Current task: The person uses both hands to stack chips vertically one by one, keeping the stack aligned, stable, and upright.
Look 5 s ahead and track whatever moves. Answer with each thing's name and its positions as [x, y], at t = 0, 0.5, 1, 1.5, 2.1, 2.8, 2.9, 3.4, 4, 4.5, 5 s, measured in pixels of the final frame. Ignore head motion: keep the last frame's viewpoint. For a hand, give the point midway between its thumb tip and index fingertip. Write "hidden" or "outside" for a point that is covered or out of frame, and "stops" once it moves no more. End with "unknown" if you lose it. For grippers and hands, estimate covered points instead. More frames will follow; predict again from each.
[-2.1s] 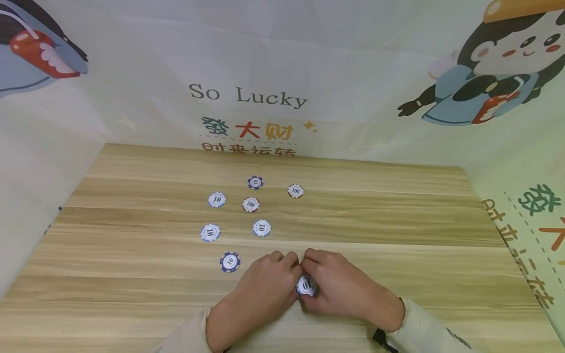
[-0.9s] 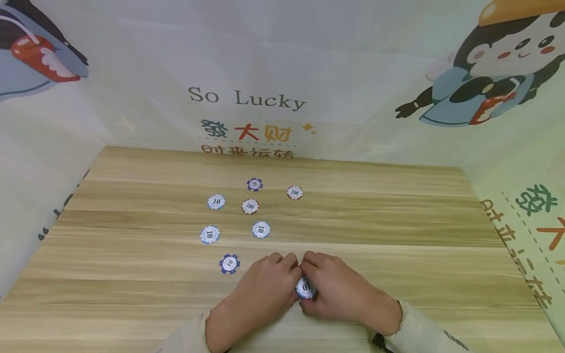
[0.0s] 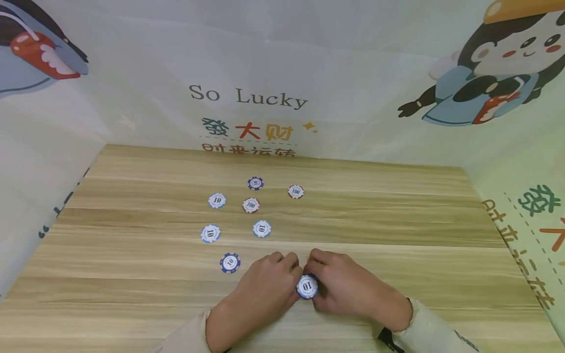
red and white 100 poker chip: [296, 191] [296, 191] [296, 191] [296, 191] [296, 191] [296, 191] [296, 191] [296, 191] [296, 197] [299, 200] [301, 207]
right hand: [302, 279] [304, 279] [305, 278] [304, 276] [307, 256] [299, 230] [298, 226] [293, 201] [282, 198] [285, 199] [290, 204]

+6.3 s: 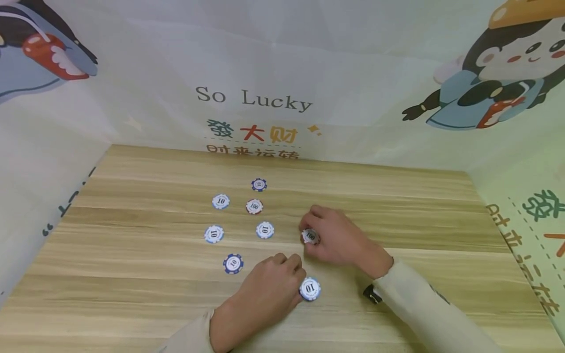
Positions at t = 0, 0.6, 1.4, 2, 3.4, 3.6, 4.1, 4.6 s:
red and white 100 poker chip: [310, 236] [315, 255] [315, 281] [312, 286] stops
left hand: [293, 274] [294, 272] [295, 272] [294, 274] [294, 273] [294, 274] [293, 274] [264, 272]
right hand: [298, 234] [300, 250] [301, 273] [300, 280] [298, 282] [298, 284] [301, 283] [301, 281]

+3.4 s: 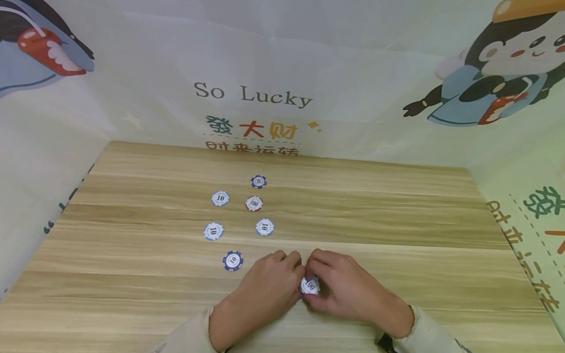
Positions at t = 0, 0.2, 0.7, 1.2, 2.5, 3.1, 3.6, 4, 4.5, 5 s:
dark blue 10 poker chip: [232, 261] [232, 261] [232, 261] hidden [232, 259] [243, 263] [264, 270] [279, 276] [299, 284] [309, 285]
left hand: [293, 270] [294, 271] [293, 271] [264, 270] [234, 253] [243, 258] [263, 265] [278, 270] [295, 277] [304, 276]

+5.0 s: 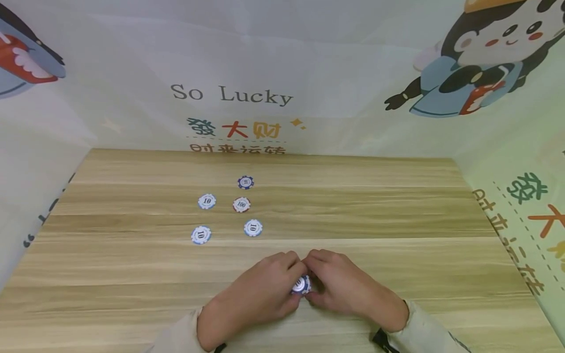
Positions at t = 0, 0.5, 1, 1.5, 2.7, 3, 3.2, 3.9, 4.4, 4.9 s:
left hand: [293, 276] [296, 275] [297, 276] [299, 276] [296, 276] [295, 276] [295, 277] [290, 271] [273, 246] [263, 232]

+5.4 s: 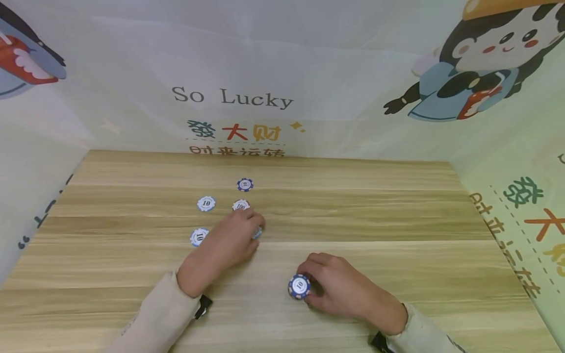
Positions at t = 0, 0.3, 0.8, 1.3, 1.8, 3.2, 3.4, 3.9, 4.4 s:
light blue 10 poker chip: [255, 231] [254, 231] [253, 231] [254, 233] [263, 241] [301, 289] stops
left hand: [254, 230] [252, 228] [252, 227] [251, 230] [262, 235] [295, 281] stops

